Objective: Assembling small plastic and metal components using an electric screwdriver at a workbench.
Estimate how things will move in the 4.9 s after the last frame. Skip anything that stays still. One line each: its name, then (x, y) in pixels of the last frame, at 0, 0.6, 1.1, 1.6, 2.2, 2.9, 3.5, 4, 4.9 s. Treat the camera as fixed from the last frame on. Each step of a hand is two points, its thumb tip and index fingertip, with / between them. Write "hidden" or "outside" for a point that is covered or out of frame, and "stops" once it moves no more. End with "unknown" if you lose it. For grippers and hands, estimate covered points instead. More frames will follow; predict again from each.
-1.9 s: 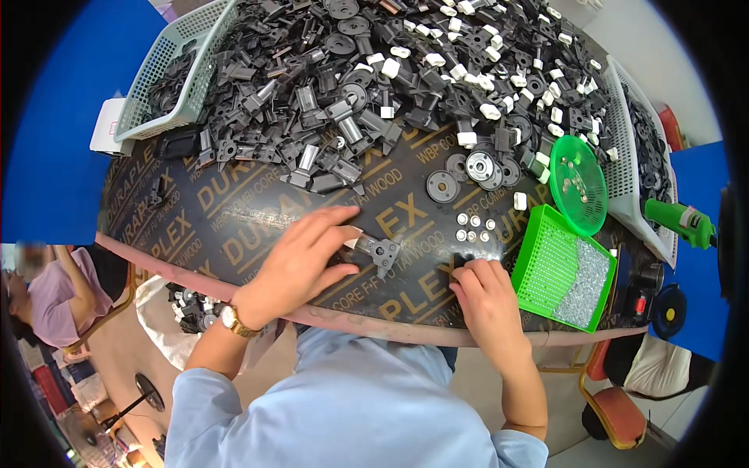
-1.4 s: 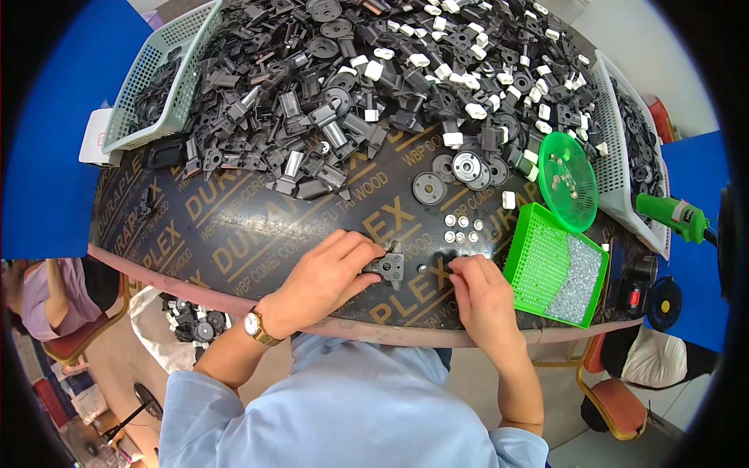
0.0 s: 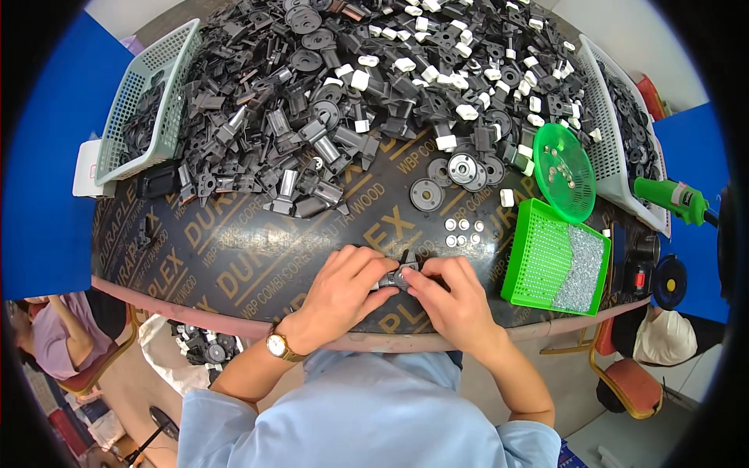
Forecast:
black plastic bracket with white cap: (394, 277) (398, 275) (403, 278) (402, 273) (401, 283) (390, 280) (416, 293) (419, 295) (426, 267)
black round plastic disc: (426, 194) (426, 194) (427, 192) (412, 259) (404, 267) (399, 263) (424, 273) (427, 275) (424, 245)
green electric screwdriver: (671, 197) (671, 197) (671, 197) (671, 197) (671, 197) (671, 197) (673, 275) (635, 240) (607, 280)
small metal bushing: (404, 275) (405, 271) (395, 275) (387, 268) hidden hidden hidden hidden hidden
left hand: (389, 291)/(395, 266) (389, 290)/(394, 263) (390, 299)/(391, 270) (393, 306)/(394, 288) (383, 305)/(386, 292) (382, 297)/(398, 265) (412, 310)/(423, 278) (414, 309)/(427, 279) (418, 282)/(427, 248)
right hand: (413, 294)/(408, 272) (415, 300)/(408, 269) (447, 213)/(437, 199) (429, 280)/(428, 265) (401, 288)/(407, 275) (656, 219)/(674, 229) (684, 291)/(669, 224) (634, 256)/(617, 193) (609, 339)/(594, 211)

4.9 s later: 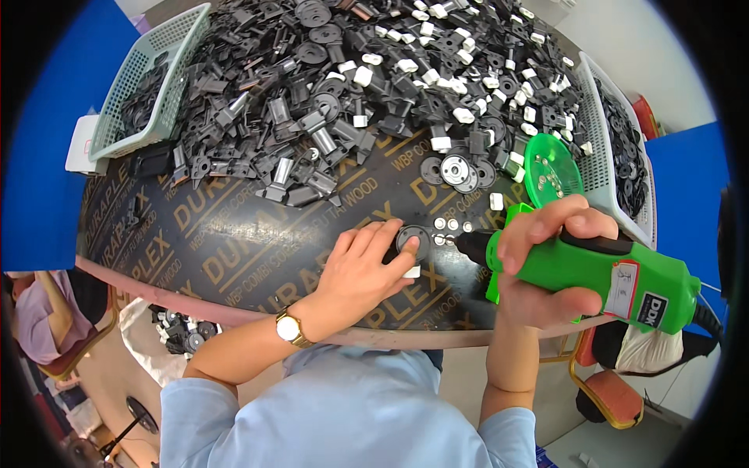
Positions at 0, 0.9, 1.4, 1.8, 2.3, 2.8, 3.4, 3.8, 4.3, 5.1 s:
black plastic bracket with white cap: (412, 266) (414, 266) (415, 267) (417, 277) (416, 279) (429, 289) (431, 290) (433, 288) (422, 281) (424, 280)
black round plastic disc: (412, 242) (415, 241) (413, 244) (419, 255) (417, 256) (438, 268) (438, 267) (438, 263) (420, 258) (422, 259)
green electric screwdriver: (594, 274) (562, 234) (618, 269) (623, 246) (619, 239) (599, 295) (562, 265) (590, 283) (619, 262) (592, 324)
left hand: (403, 280)/(415, 245) (405, 279)/(417, 244) (406, 282)/(415, 247) (407, 290)/(421, 260) (402, 292)/(422, 257) (414, 298)/(437, 268) (415, 297)/(439, 266) (418, 297)/(439, 267) (411, 296)/(421, 263) (411, 294)/(424, 262)
right hand: (597, 332)/(582, 210) (514, 260)/(509, 182) (611, 287)/(598, 196) (615, 237)/(609, 209) (606, 228)/(601, 204) (599, 373)/(590, 243) (515, 311)/(516, 217) (584, 336)/(565, 207) (619, 271)/(608, 219) (594, 403)/(595, 279)

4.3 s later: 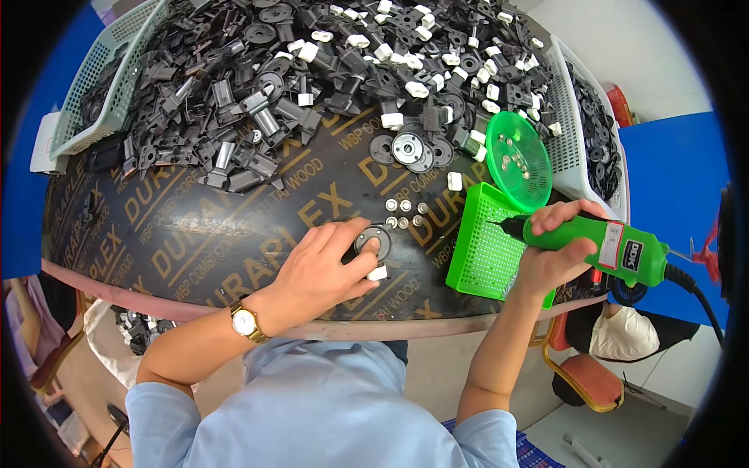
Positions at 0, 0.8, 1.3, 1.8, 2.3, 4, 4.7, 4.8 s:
green electric screwdriver: (594, 243) (567, 315) (515, 317) (508, 306) (671, 249) (634, 187) stops
left hand: (366, 284)/(373, 248) (365, 282)/(376, 246) (368, 282)/(378, 248) (378, 283)/(385, 251) (145, 355)/(131, 344) (328, 283)/(320, 236) (336, 273)/(342, 232) (337, 274)/(342, 232)
right hand: (595, 253)/(579, 198) (573, 401)/(568, 261) (464, 400)/(476, 250) (445, 372)/(471, 218) (684, 253)/(670, 215) (432, 214)/(437, 206) (422, 227)/(425, 216) (414, 233)/(417, 221)

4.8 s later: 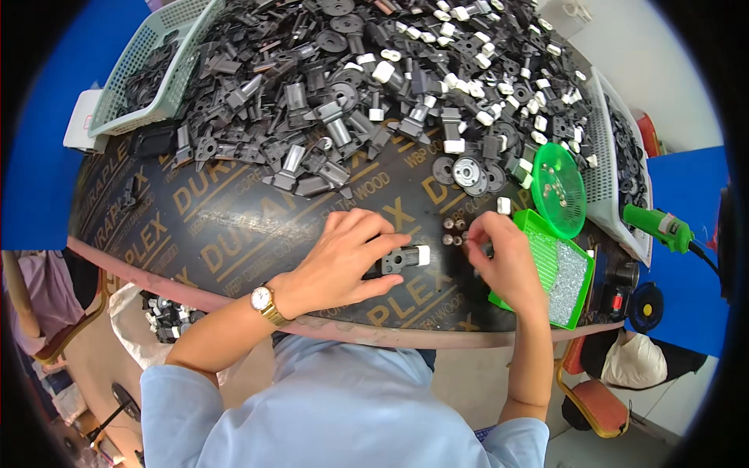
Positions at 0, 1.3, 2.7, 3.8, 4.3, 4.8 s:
black plastic bracket with white cap: (403, 259) (400, 257) (404, 264) (404, 264) (395, 265) (387, 265)
black round disc with shiny metal face: (467, 172) (478, 183) (408, 288) hidden (391, 262) (388, 259)
small metal bushing: (467, 236) (401, 257) hidden (391, 259) stops
left hand: (392, 283)/(402, 244) (386, 288)/(397, 233) (394, 310)/(403, 274) (365, 294)/(390, 227) (373, 287)/(407, 217) (375, 290)/(399, 217)
right hand: (465, 251)/(470, 240) (477, 198)/(479, 189) (423, 301)/(420, 282) (467, 249)/(466, 238) (400, 281)/(405, 271) (394, 284)/(406, 272)

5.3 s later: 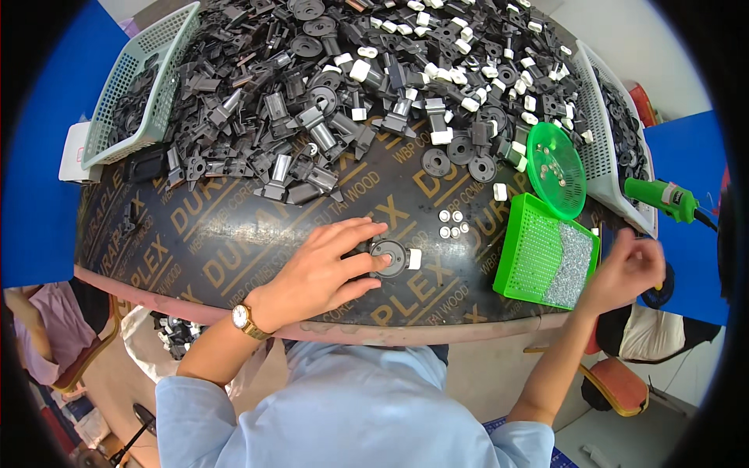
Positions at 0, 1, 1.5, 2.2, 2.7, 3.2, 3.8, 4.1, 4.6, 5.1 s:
green electric screwdriver: (661, 197) (629, 243) (628, 241) (602, 269) (593, 278) (589, 280) (579, 264) (643, 279) (627, 252) (625, 240)
black plastic bracket with white cap: (408, 259) (429, 256) (437, 252) (458, 251) (458, 252) (459, 254) (458, 260) (457, 263) (468, 269) (467, 270)
black round disc with shiny metal face: (389, 259) (388, 258) (398, 257) (434, 251) (437, 252) (437, 250) (440, 250) (432, 251) stops
left hand: (369, 288)/(382, 263) (373, 288)/(383, 262) (381, 288)/(395, 262) (421, 282)/(434, 256) (422, 282)/(434, 256) (421, 280)/(432, 255) (427, 279)/(438, 255) (417, 280)/(430, 258) stops
right hand: (618, 231)/(640, 236) (608, 230)/(618, 201) (607, 222)/(615, 203) (566, 286)/(564, 194) (547, 288)/(557, 195) (536, 288)/(548, 198) (502, 237)/(531, 203) (632, 275)/(624, 215) (618, 247)/(609, 207) (610, 229)/(606, 202)

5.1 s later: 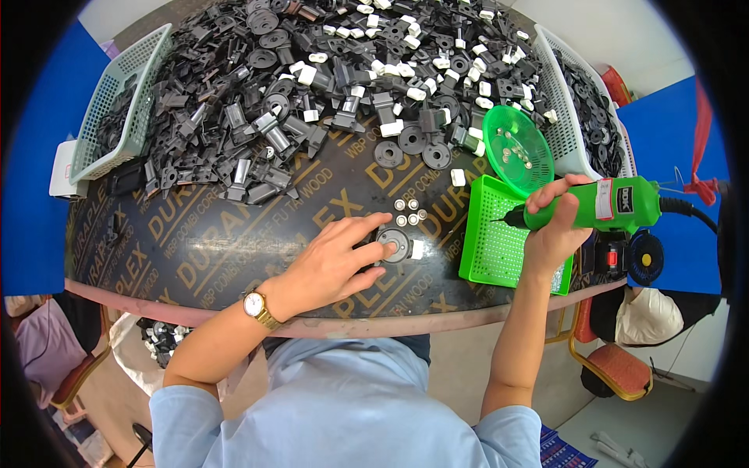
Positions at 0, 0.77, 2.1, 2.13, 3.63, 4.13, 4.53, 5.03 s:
green electric screwdriver: (592, 205) (528, 230) (594, 214) (594, 212) (519, 278) (669, 192) (632, 159) (632, 159)
black round disc with shiny metal face: (393, 246) (398, 243) (389, 261) (390, 261) (400, 271) (161, 317) hidden hidden
left hand: (377, 273)/(389, 251) (380, 276)/(395, 253) (384, 284)/(389, 266) (385, 283)/(390, 265) (396, 295)/(401, 280) (153, 321)/(155, 316) (156, 312)/(153, 309) (387, 135)/(396, 123)
right hand: (574, 196)/(570, 172) (463, 276)/(456, 163) (587, 212)/(574, 178) (586, 211)/(574, 178) (440, 300)/(474, 207) (655, 157)/(659, 155) (607, 175)/(622, 177) (451, 180)/(456, 170)

